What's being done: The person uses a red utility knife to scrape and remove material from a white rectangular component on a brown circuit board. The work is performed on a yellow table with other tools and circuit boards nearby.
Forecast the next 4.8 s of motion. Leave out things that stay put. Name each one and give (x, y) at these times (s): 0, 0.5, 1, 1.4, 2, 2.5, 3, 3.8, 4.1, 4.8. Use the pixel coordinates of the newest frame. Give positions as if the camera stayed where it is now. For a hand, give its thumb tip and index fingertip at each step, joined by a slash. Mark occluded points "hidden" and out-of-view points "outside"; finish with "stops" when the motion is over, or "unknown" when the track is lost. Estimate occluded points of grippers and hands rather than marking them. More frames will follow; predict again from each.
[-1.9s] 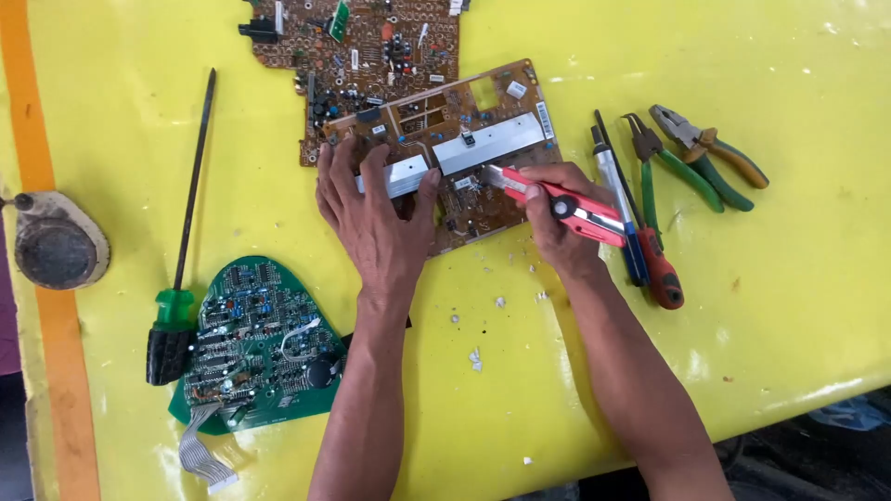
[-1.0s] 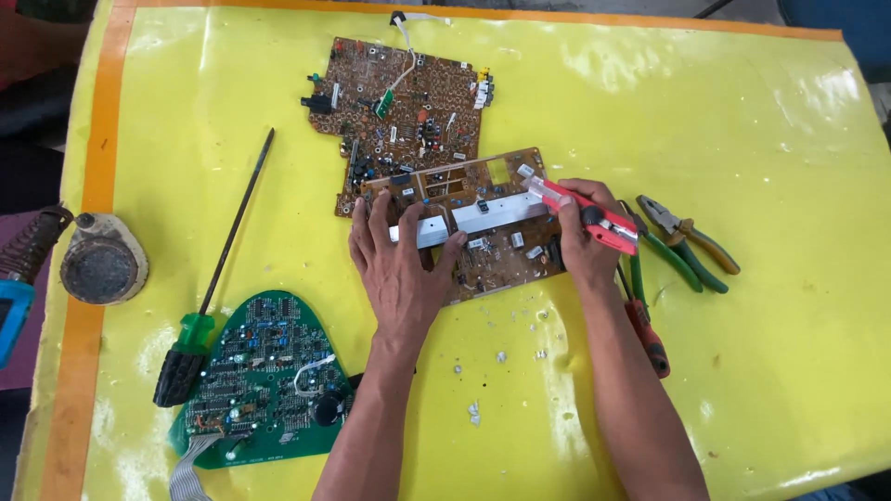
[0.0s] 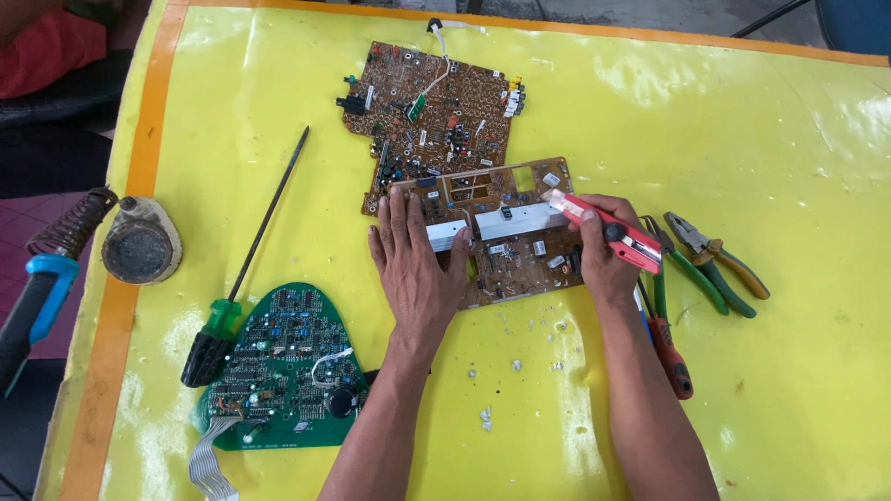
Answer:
red utility knife: (607, 231) (603, 233) (597, 236) (588, 232) (595, 231) (596, 231) (601, 234) (603, 234) stops
left hand: (468, 233)/(416, 198) (448, 228)/(422, 195) (448, 230)/(433, 206) (449, 229)/(446, 208) (451, 230)/(445, 214) (450, 232)/(445, 217) (453, 234)/(451, 221) (458, 234)/(444, 215) (458, 234)/(443, 214) (458, 233)/(449, 223)
right hand: (586, 209)/(581, 197) (577, 212)/(574, 198) (575, 215)/(570, 203) (566, 213)/(564, 196) (572, 213)/(570, 198) (575, 212)/(574, 196) (578, 213)/(576, 199) (582, 212)/(579, 201) (587, 211)/(583, 198) (590, 209)/(589, 199)

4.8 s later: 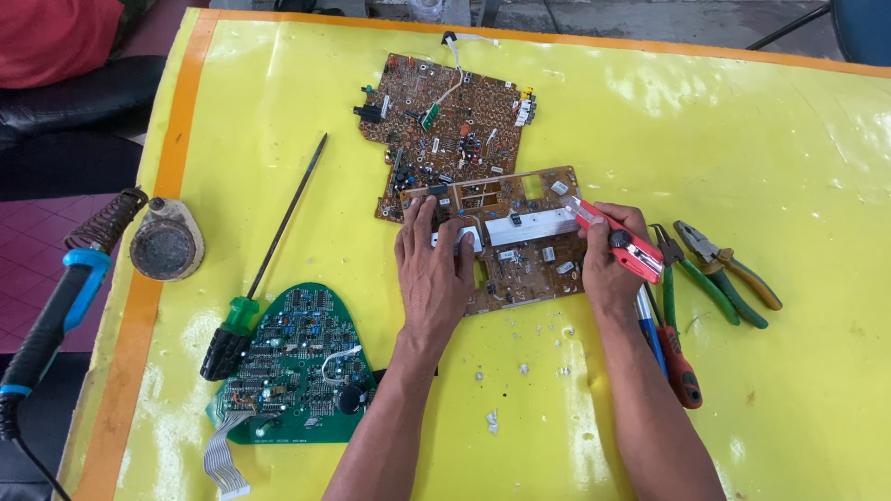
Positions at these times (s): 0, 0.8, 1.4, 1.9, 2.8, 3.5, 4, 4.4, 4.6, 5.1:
red utility knife: (617, 238) (617, 238) (602, 241) (590, 242) (579, 238) (577, 241) (576, 239) (577, 231) (580, 237) (571, 239)
right hand: (598, 215)/(597, 205) (600, 215)/(601, 204) (581, 219)/(579, 208) (569, 225)/(568, 209) (558, 226)/(557, 206) (555, 224)/(555, 208) (553, 224)/(554, 206) (555, 217)/(559, 194) (557, 221)/(559, 202) (545, 222)/(549, 202)

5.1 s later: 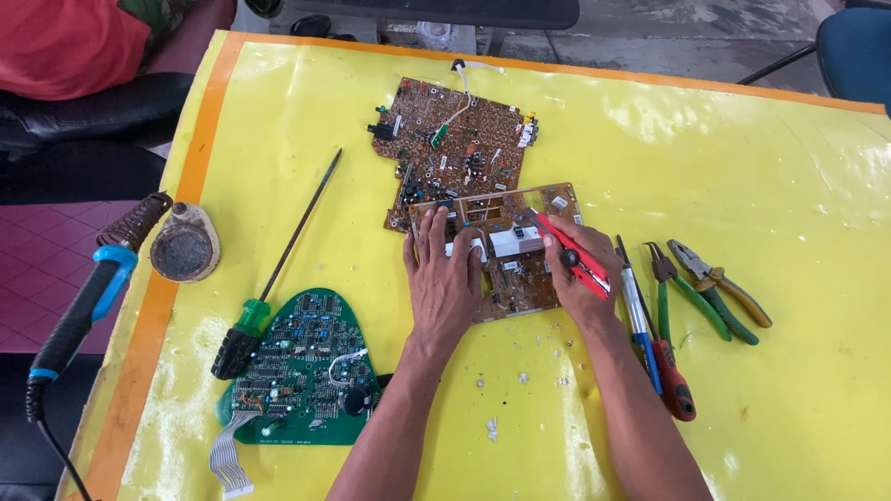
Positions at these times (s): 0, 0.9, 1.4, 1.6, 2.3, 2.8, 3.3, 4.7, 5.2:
red utility knife: (571, 255) (579, 253) (574, 259) (560, 260) (563, 262) (577, 255) (578, 244) stops

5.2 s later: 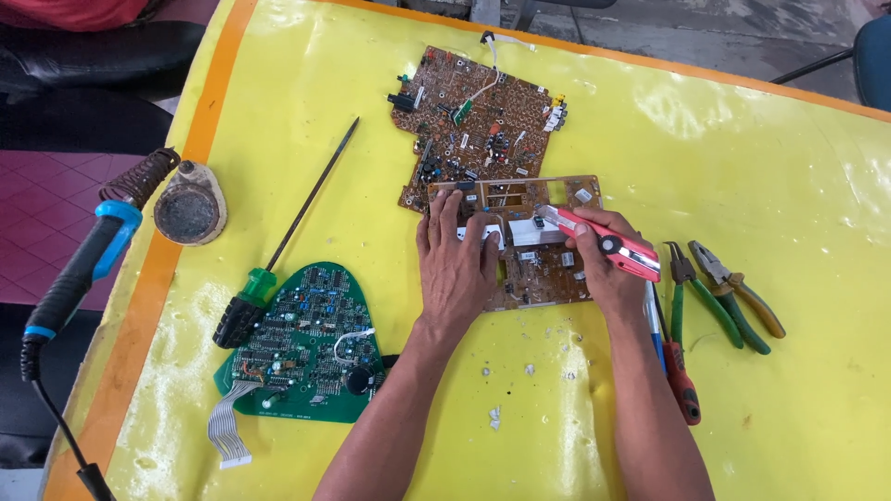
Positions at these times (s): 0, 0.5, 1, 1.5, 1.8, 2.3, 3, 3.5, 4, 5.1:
red utility knife: (604, 242) (611, 244) (617, 249) (607, 245) (610, 244) (563, 255) (549, 257) (546, 258) (549, 260) (542, 259)
left hand: (493, 234)/(485, 223) (494, 235)/(482, 224) (495, 236)/(485, 226) (494, 235)/(486, 224) (495, 234)/(479, 223) (495, 234)/(472, 220) (494, 232)/(468, 208) (494, 233)/(478, 218) (477, 224)/(467, 212) (470, 224)/(458, 206)
right hand: (579, 228)/(577, 210) (589, 227)/(586, 212) (593, 228)/(591, 217) (583, 230)/(580, 215) (587, 228)/(583, 216) (536, 237)/(537, 218) (522, 242)/(524, 221) (520, 242)/(522, 221) (523, 242)/(525, 223) (514, 245)/(516, 223)

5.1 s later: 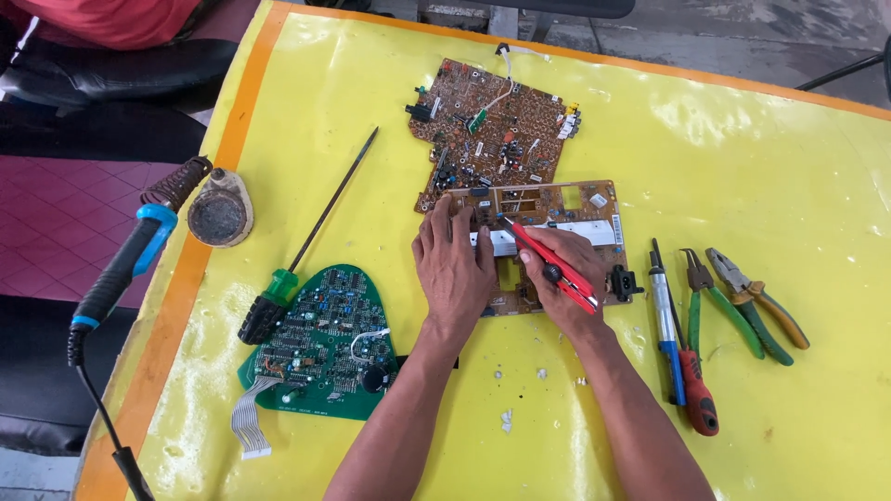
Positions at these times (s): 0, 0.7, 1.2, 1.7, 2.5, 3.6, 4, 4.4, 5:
right hand: (525, 252)/(528, 230) (518, 239)/(520, 220) (517, 243)/(517, 227) (513, 240)/(515, 221) (520, 246)/(521, 230) (520, 246)/(520, 230) (524, 239)/(527, 220) (512, 239)/(515, 221) (519, 243)/(522, 228)

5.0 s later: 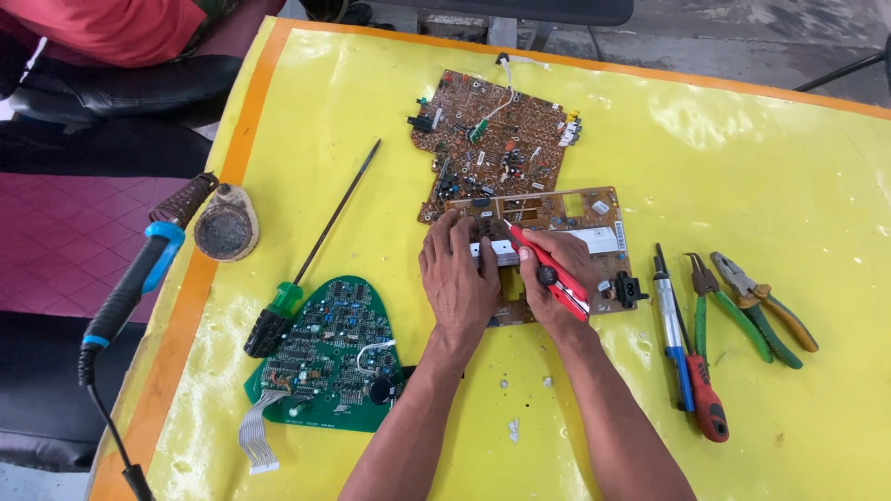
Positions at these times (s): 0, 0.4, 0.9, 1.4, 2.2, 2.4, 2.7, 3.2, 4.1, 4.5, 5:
red utility knife: (548, 271) (609, 254) (612, 259) (612, 261) (611, 258) (610, 253) (609, 254) (612, 246) (634, 227) stops
left hand: (484, 242)/(473, 225) (497, 242)/(496, 230) (515, 253)/(505, 237) (522, 260)/(507, 240) (521, 261)/(509, 238) (522, 259)/(504, 235) (525, 260)/(498, 226) (520, 256)/(496, 232) (520, 254)/(492, 228) (521, 255)/(490, 229) (521, 254)/(485, 224)
right hand: (521, 250)/(524, 235) (588, 234)/(587, 222) (591, 237)/(589, 230) (593, 237)/(590, 233) (584, 240)/(581, 227) (589, 235)/(589, 221) (587, 236)/(587, 221) (576, 235)/(582, 215) (598, 230)/(610, 220) (598, 235)/(608, 229) (602, 237)/(610, 231)

